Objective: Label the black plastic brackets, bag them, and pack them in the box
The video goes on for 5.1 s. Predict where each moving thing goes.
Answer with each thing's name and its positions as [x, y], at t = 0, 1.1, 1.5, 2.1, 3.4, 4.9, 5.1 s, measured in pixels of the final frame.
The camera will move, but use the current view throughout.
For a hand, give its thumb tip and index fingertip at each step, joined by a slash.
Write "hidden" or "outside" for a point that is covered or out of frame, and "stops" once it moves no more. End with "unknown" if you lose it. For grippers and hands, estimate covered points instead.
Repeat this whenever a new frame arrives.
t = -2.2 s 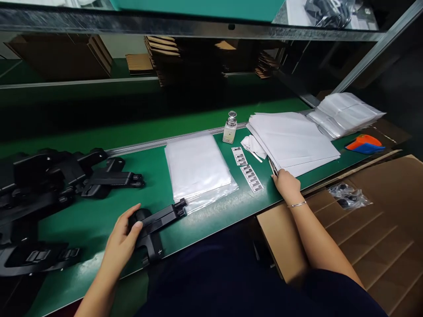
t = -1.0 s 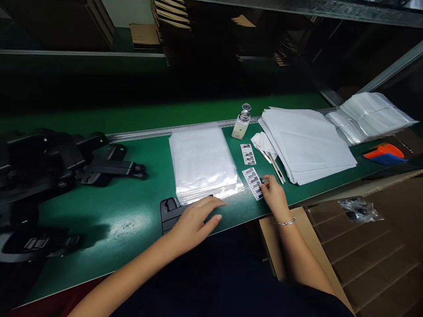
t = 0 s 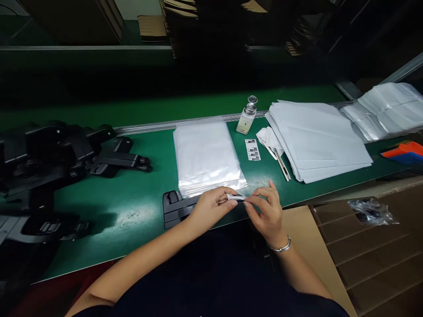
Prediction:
black plastic bracket: [183, 209] [169, 207] [168, 208] [167, 208] [174, 207] [178, 209] [179, 212]
cream and black utility knife: [282, 166] [282, 166] [282, 166] [282, 166] [282, 166] hidden [246, 169]
long label sheet: [235, 196] [262, 164] stops
left hand: [235, 197]/[235, 194] [174, 203]/[175, 187] [175, 206]/[176, 190] [175, 206]/[176, 190] [181, 225]/[190, 214] [187, 212]/[193, 199] [191, 211]/[195, 198]
right hand: [249, 203]/[246, 204] [195, 198]/[198, 204] [196, 200]/[198, 207] [196, 200]/[198, 207] [204, 206]/[199, 187] unknown

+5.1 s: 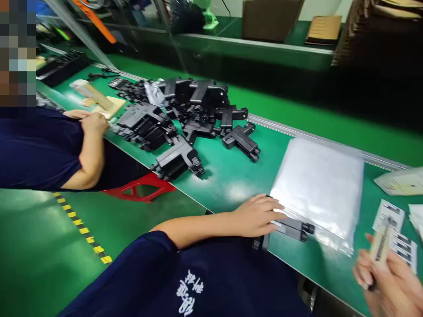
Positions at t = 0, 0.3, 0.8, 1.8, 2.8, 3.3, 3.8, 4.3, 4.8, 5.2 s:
black plastic bracket: [281, 227] [277, 222] [278, 221] [279, 221] [280, 222] [271, 223] stops
cream and black utility knife: [381, 247] [352, 257] [346, 296] [329, 286] [408, 264] stops
left hand: [276, 227]/[284, 218] [272, 222]/[281, 218] [270, 223]/[281, 220] [269, 223]/[281, 227] [273, 223]/[274, 225] [264, 233]/[275, 214] [266, 237]/[272, 215] unknown
right hand: [369, 254]/[364, 240] [362, 264]/[353, 243] [322, 273]/[317, 271] [307, 259]/[305, 261] [277, 232]/[277, 232] [283, 231]/[281, 235] [290, 230]/[287, 235] [286, 229]/[285, 235] stops

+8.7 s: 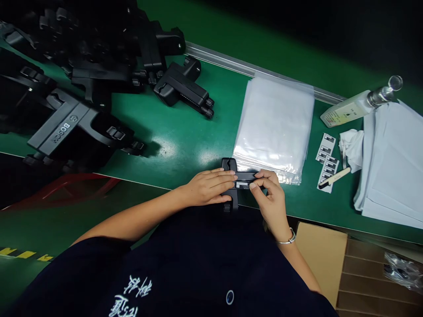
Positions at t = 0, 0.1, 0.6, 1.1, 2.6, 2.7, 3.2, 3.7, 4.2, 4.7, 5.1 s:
black plastic bracket: [239, 180] [239, 180] [238, 180] [238, 180] [242, 180] [242, 180] [236, 179] [248, 178] [276, 184] [302, 202] [305, 196]
small label sticker: [242, 185] [242, 185] [242, 185] [242, 185] hidden hidden [237, 181] [259, 186] [269, 189] [272, 189] [275, 188]
left hand: [232, 199]/[236, 185] [231, 199]/[236, 185] [231, 198]/[236, 185] [231, 198]/[236, 184] [238, 208]/[248, 186] [235, 207]/[246, 186] [219, 198]/[229, 183] [215, 178]/[224, 155] [275, 186]/[269, 157] [311, 233]/[316, 163] [319, 223]/[311, 153]
right hand: [252, 183]/[251, 189] [252, 183]/[251, 189] [251, 183]/[251, 189] [252, 183]/[251, 189] [256, 188]/[255, 171] [256, 188]/[254, 171] [253, 188]/[251, 172] [256, 190]/[264, 177] [298, 205]/[312, 179] [313, 188]/[285, 177] [310, 184]/[275, 173]

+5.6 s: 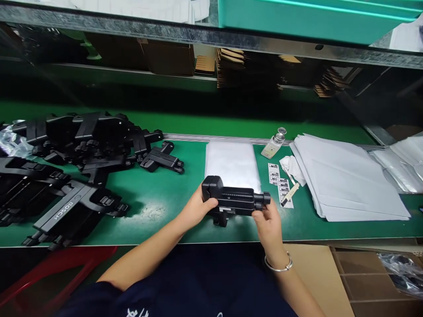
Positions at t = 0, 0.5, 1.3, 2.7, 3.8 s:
black plastic bracket: [233, 200] [221, 209] [253, 209] [234, 210] [252, 198]
small label sticker: [227, 210] [216, 214] hidden [232, 198] [253, 206]
left hand: [216, 198]/[217, 184] [207, 197]/[211, 189] [246, 217]/[240, 174] [215, 193]/[226, 200] [218, 180]/[221, 181]
right hand: [257, 209]/[255, 195] [252, 208]/[252, 194] [249, 195]/[235, 199] [261, 205]/[255, 215] [258, 220]/[255, 201]

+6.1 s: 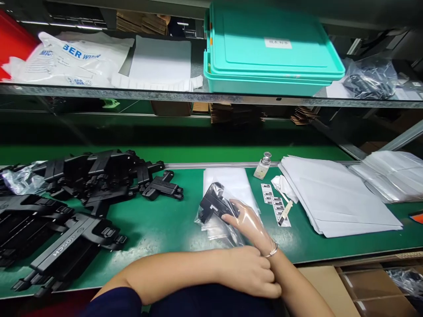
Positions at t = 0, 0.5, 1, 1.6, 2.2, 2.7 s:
black plastic bracket: [217, 206] [213, 225] [246, 240] outside outside outside
clear plastic bag: [231, 222] [225, 219] [250, 236] outside outside outside
left hand: [271, 285]/[275, 289] [212, 220]/[220, 196] [231, 241]/[251, 225] [307, 311]/[344, 280] [259, 249]/[263, 242] [264, 239]/[271, 232]
right hand: [226, 216]/[226, 201] [257, 208]/[261, 184] [244, 204]/[242, 209] outside outside outside

